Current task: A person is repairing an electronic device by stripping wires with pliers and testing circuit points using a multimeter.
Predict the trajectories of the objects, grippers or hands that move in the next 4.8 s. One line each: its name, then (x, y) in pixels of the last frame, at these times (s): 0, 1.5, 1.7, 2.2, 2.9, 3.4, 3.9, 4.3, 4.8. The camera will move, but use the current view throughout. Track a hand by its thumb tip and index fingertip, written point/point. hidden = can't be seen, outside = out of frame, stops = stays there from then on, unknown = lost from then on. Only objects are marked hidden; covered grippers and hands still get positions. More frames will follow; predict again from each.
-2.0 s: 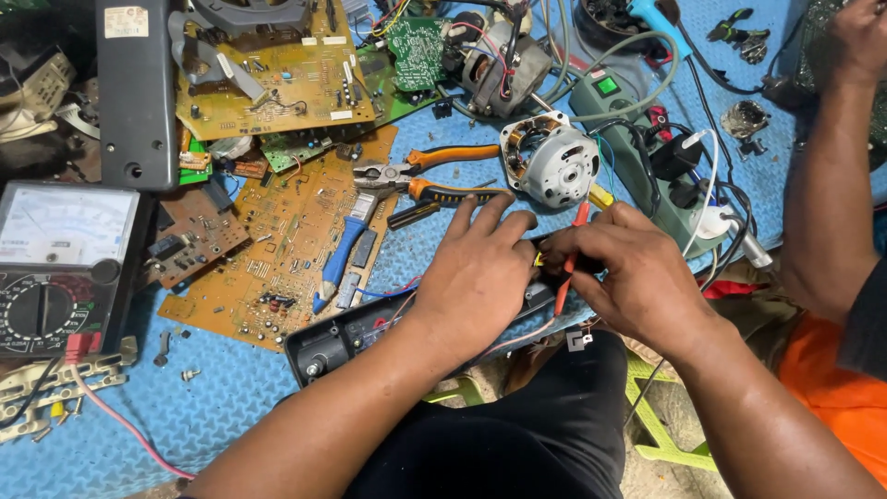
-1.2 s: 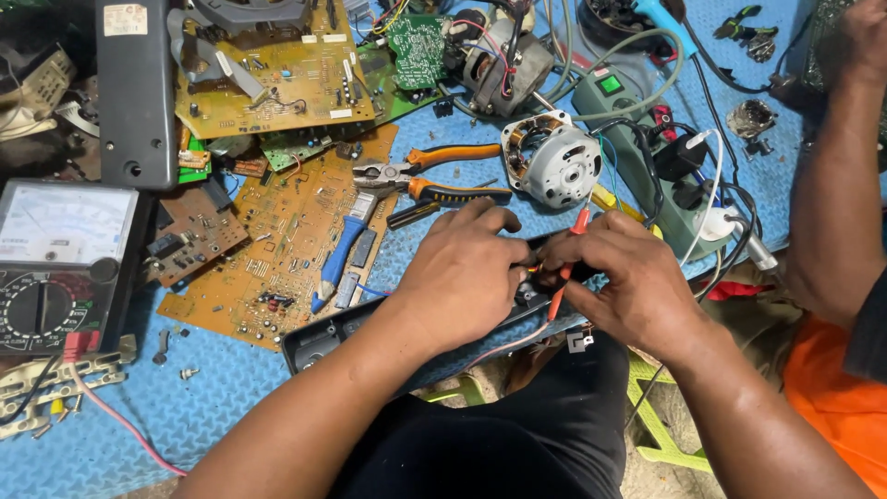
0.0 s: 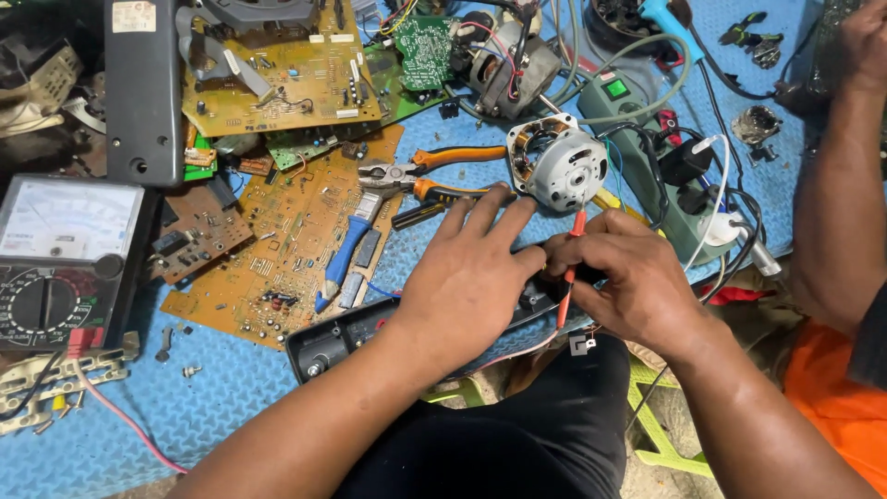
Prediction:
red multimeter probe: (571, 272) (558, 260) (554, 261) (554, 272) (558, 270) (567, 251) (583, 264) (584, 260) (577, 266)
left hand: (521, 278)/(524, 264) (517, 281)/(519, 282) (517, 279)/(518, 282) (519, 281)/(518, 277) (528, 285)/(518, 274) (537, 270)/(532, 270) (536, 266)/(535, 260) (537, 269)/(534, 271) (538, 274)/(534, 266)
right hand: (549, 279)/(550, 268) (552, 286)/(544, 262) (557, 287)/(545, 265) (546, 286)/(537, 272) (547, 282)/(538, 265) (547, 279)/(556, 241) (563, 287)/(572, 256) stops

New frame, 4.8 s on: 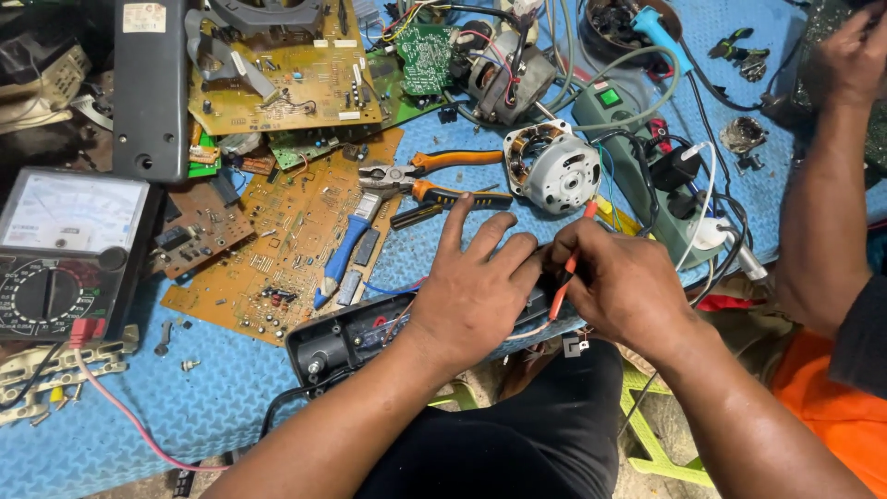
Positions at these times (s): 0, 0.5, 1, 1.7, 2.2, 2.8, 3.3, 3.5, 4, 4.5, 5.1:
red multimeter probe: (571, 265) (588, 273) (581, 275) (582, 276) (578, 278) (570, 278) (572, 273) (570, 274) (568, 269) stops
left hand: (533, 271)/(529, 264) (535, 272)/(524, 269) (542, 275)/(531, 273) (534, 279)/(525, 265) (532, 278)/(526, 271) (536, 274)/(525, 270) (532, 278)/(537, 272) (536, 278)/(536, 279) (527, 280)/(543, 280) (529, 283)/(539, 278) (527, 274)/(541, 264)

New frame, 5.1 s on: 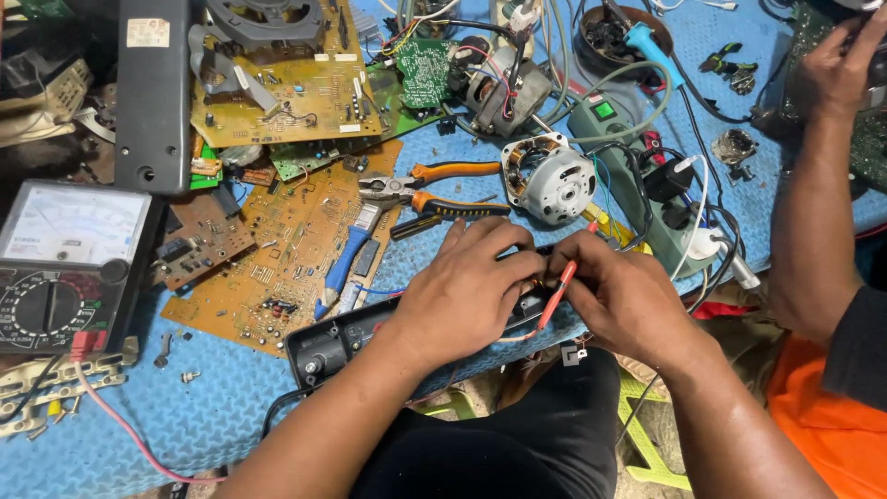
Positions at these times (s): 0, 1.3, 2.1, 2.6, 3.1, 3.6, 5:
red multimeter probe: (567, 274) (593, 278) (593, 283) (592, 283) (553, 308) (566, 315) (482, 341)
long black plastic device housing with wiring: (449, 317) (461, 320) (462, 321) (465, 311) (462, 312) (450, 314) (461, 301)
left hand: (524, 285)/(538, 275) (518, 294)/(508, 269) (507, 305)/(503, 294) (454, 288)/(442, 287) (421, 308)/(428, 249) (412, 352)/(385, 319) (389, 332)/(395, 320)
right hand: (564, 283)/(558, 265) (554, 284)/(579, 268) (551, 277)/(583, 269) (546, 281)/(567, 268) (509, 305)/(530, 283) (533, 302)/(544, 270) (442, 347)/(447, 326)

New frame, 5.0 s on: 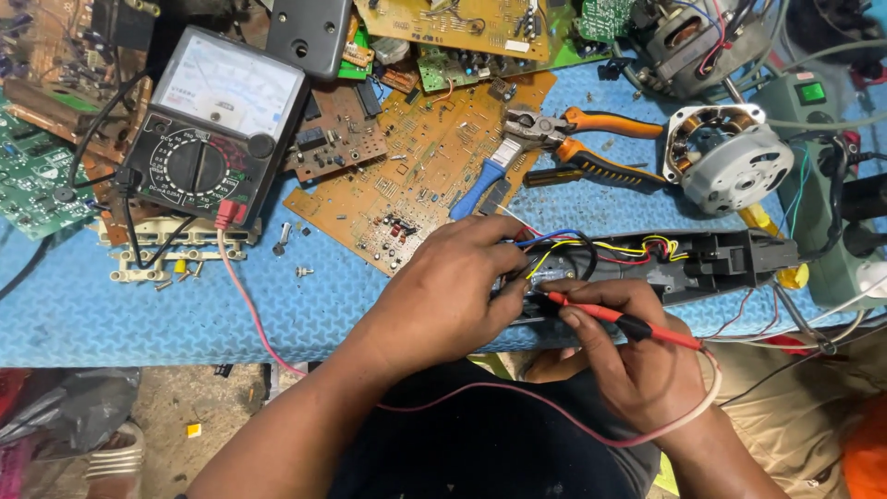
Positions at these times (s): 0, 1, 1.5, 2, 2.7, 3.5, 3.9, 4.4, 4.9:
red multimeter probe: (624, 322) (590, 335) (577, 328) (581, 333) (620, 331) (598, 342) (586, 327) (585, 326) (633, 328)
long black plastic device housing with wiring: (617, 273) (607, 275) (612, 276) (613, 277) (616, 284) (613, 285) (614, 284) (614, 284) (618, 294)
right hand: (575, 316)/(581, 295) (547, 324)/(553, 301) (546, 320)/(549, 301) (546, 323)/(548, 302) (568, 323)/(577, 304) (555, 328)/(556, 306) (564, 329)/(555, 310) (555, 328)/(554, 307) (578, 322)/(591, 308)

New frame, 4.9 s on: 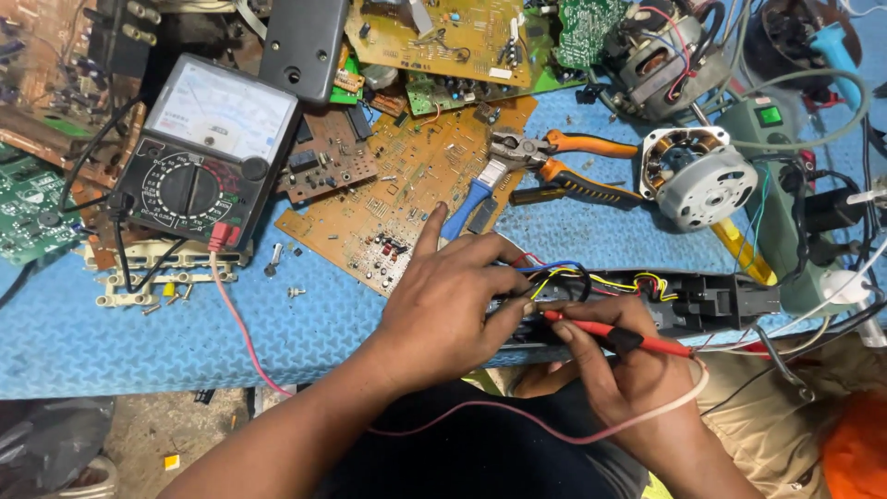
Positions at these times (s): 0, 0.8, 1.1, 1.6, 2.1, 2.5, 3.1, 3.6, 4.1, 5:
red multimeter probe: (619, 335) (609, 346) (603, 352) (582, 340) (590, 339) (650, 354) (621, 358) (608, 351) (590, 348) (560, 334)
left hand: (526, 305)/(523, 295) (521, 310)/(523, 296) (522, 310)/(523, 296) (521, 309)/(523, 299) (525, 301)/(531, 290) (519, 286)/(523, 273) (498, 316)/(501, 302) (504, 303)/(506, 311) stops
right hand: (567, 332)/(579, 318) (560, 340)/(567, 324) (559, 343)/(562, 323) (544, 338)/(549, 322) (549, 338)/(550, 315) (595, 338)/(596, 324) (571, 347)/(565, 327) (556, 344)/(555, 321) (543, 343)/(542, 322) (529, 339)/(537, 326)

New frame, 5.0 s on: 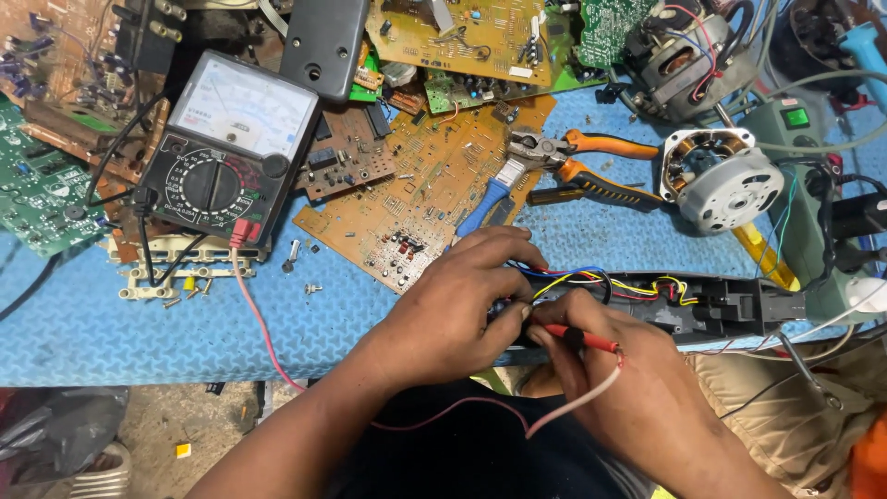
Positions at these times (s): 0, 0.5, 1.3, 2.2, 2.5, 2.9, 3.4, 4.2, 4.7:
red multimeter probe: (575, 337) (574, 331) (601, 344) (567, 334) (561, 327) (571, 332) (624, 323) (593, 337) (593, 334)
right hand: (544, 342)/(552, 328) (543, 340)/(554, 324) (555, 342)/(557, 321) (533, 353)/(546, 328) (537, 335)/(549, 327) (541, 340)/(547, 326) (570, 328)/(572, 307) (552, 338)/(552, 316) (551, 336)/(554, 318)

